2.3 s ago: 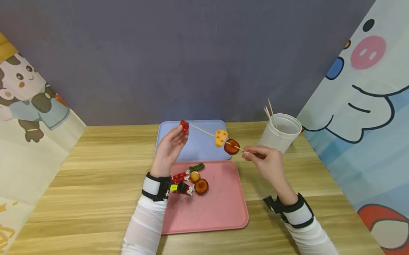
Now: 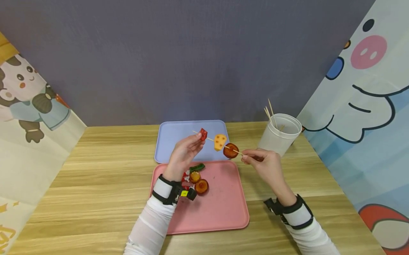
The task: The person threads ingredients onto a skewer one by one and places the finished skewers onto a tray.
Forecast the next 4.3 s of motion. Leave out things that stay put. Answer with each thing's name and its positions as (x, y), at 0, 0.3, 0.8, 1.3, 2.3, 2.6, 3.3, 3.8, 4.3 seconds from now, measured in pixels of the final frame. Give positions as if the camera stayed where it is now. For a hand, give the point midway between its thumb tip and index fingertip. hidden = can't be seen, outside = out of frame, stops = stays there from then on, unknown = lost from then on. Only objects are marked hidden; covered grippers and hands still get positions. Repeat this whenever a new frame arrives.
red meat cube: (203, 134) (205, 135) (209, 137) (210, 138) (211, 132) (215, 128) stops
skewer with lotus slice and mushroom: (225, 147) (225, 146) (224, 147) (224, 150) (220, 146) (221, 142) (219, 141) stops
left hand: (201, 136) (204, 137) (207, 138) (208, 138) (191, 133) (172, 139) (139, 150) (133, 151) (135, 151)
right hand: (245, 156) (245, 156) (244, 156) (242, 161) (231, 163) (229, 157) (226, 154) (223, 153) (222, 151)

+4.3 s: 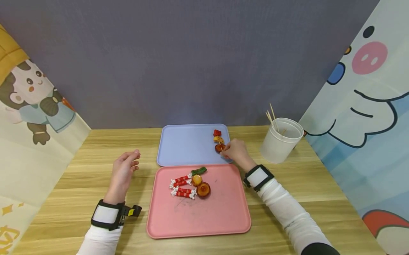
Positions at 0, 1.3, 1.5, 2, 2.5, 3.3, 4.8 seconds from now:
bamboo skewer: hidden hidden hidden (286, 132) (283, 131) (285, 131) (306, 141)
left hand: (138, 154) (166, 146) (171, 146) (185, 143) (196, 145) (195, 144) (210, 142)
right hand: (224, 154) (268, 135) (283, 133) (294, 130) (289, 130) (292, 130) (338, 136)

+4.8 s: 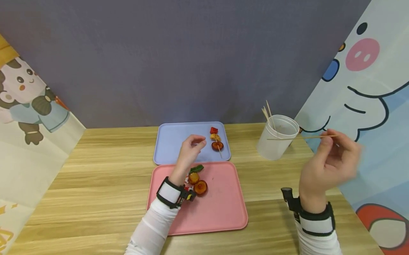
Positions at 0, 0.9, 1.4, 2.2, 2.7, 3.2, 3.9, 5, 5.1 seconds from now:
bamboo skewer: (302, 137) (251, 143) (245, 146) (213, 132) (212, 139) (214, 142) (230, 145) (242, 146) (242, 146)
left hand: (207, 140) (235, 150) (236, 155) (225, 144) (223, 143) (223, 144) (211, 180) (203, 192) (203, 192)
right hand: (333, 132) (264, 136) (258, 137) (246, 155) (244, 164) (244, 165) (259, 164) (271, 164) (272, 164)

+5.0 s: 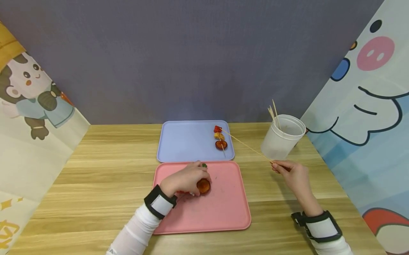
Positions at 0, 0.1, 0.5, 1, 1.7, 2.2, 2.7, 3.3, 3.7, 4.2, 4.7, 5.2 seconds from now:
bamboo skewer: (247, 146) (247, 146) (247, 146) (238, 148) (227, 144) (227, 142) (227, 142) (227, 143) (226, 143) (225, 143) (226, 143) (220, 145)
brown mushroom cap: (203, 186) (203, 186) (204, 184) (203, 163) (192, 138) (188, 129) (188, 129) (190, 130) (194, 132) (198, 133) (201, 134) (218, 145)
left hand: (206, 192) (206, 192) (207, 189) (206, 165) (194, 138) (190, 128) (190, 127) (192, 129) (195, 130) (199, 132) (202, 133) (220, 146)
right hand: (276, 165) (277, 165) (276, 165) (268, 163) (263, 158) (265, 158) (264, 158) (263, 158) (263, 159) (262, 159) (262, 159) (255, 163)

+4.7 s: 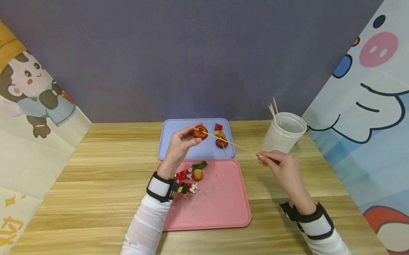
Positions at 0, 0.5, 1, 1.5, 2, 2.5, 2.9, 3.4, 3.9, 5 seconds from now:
bamboo skewer: (226, 141) (220, 144) (219, 143) (219, 144) (218, 143) (217, 144) (216, 145) (216, 146) (216, 147) (233, 146)
brown mushroom cap: (201, 132) (218, 143) (217, 143) (221, 147) (224, 148) (227, 152) (227, 153) (226, 154) (225, 156) (241, 154)
left hand: (202, 132) (220, 144) (219, 145) (225, 147) (227, 149) (232, 152) (231, 154) (231, 156) (230, 157) (207, 166)
right hand: (262, 157) (255, 161) (254, 161) (254, 162) (252, 162) (252, 164) (251, 166) (250, 168) (248, 169) (263, 167)

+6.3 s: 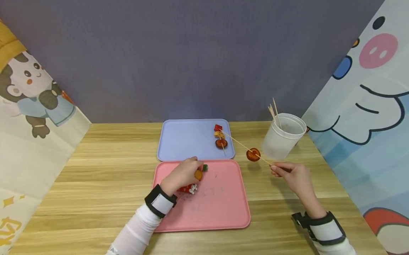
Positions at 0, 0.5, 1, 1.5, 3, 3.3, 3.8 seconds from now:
bamboo skewer: (247, 148) (246, 149) (242, 147) (237, 142) (221, 143) stops
brown mushroom cap: (253, 154) (253, 155) (249, 153) (245, 149) (231, 150) stops
small golden round food piece: (198, 174) (198, 174) (202, 168) (199, 148) (178, 119) stops
left hand: (202, 179) (202, 180) (204, 171) (200, 149) (178, 121) stops
right hand: (276, 167) (275, 167) (273, 166) (268, 162) (256, 162) stops

